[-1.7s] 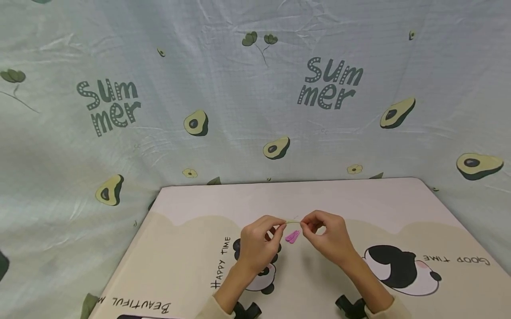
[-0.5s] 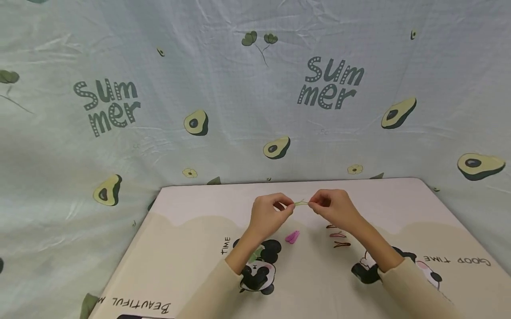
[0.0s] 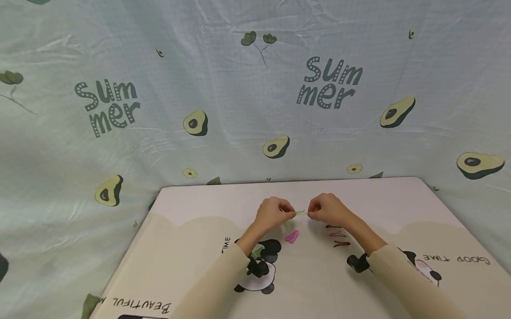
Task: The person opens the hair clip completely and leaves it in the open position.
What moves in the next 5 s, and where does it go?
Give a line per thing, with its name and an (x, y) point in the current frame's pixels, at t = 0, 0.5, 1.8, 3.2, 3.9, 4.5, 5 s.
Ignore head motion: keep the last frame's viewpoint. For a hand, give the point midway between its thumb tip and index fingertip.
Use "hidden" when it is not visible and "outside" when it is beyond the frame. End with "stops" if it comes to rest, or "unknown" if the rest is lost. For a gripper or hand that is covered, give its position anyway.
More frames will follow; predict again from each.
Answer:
light green hair clip: (301, 213) (298, 222) stops
left hand: (291, 214) (289, 222) (282, 222) (286, 245) (286, 242) (287, 239) (285, 238)
right hand: (306, 216) (303, 223) (304, 220) (298, 235) stops

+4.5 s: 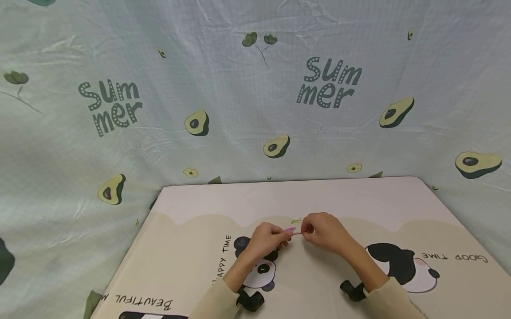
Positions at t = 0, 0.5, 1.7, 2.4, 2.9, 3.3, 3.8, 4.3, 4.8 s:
left hand: (287, 238) (286, 236) (285, 232) (285, 233) (285, 232) (285, 230) stops

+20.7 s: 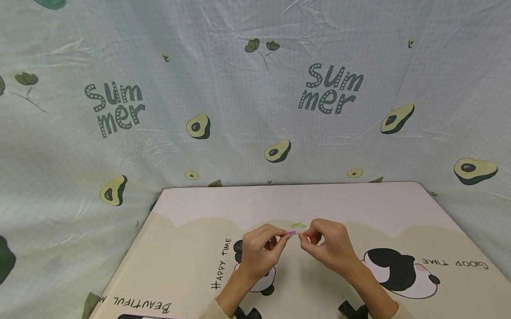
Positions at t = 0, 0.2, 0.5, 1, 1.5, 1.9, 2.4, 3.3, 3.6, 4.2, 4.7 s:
pink hair clip: (292, 233) (292, 233) (292, 232) (292, 233) (292, 232) (291, 230) (295, 229) (300, 222) (305, 223) (305, 233) (301, 236)
left hand: (286, 235) (286, 235) (285, 235) (285, 235) (285, 234) (283, 231) (284, 230) (290, 225) (295, 225) (294, 235) (291, 236)
right hand: (302, 239) (302, 239) (303, 239) (302, 240) (301, 239) (298, 237) (301, 235) (306, 227) (310, 227) (311, 235) (307, 238)

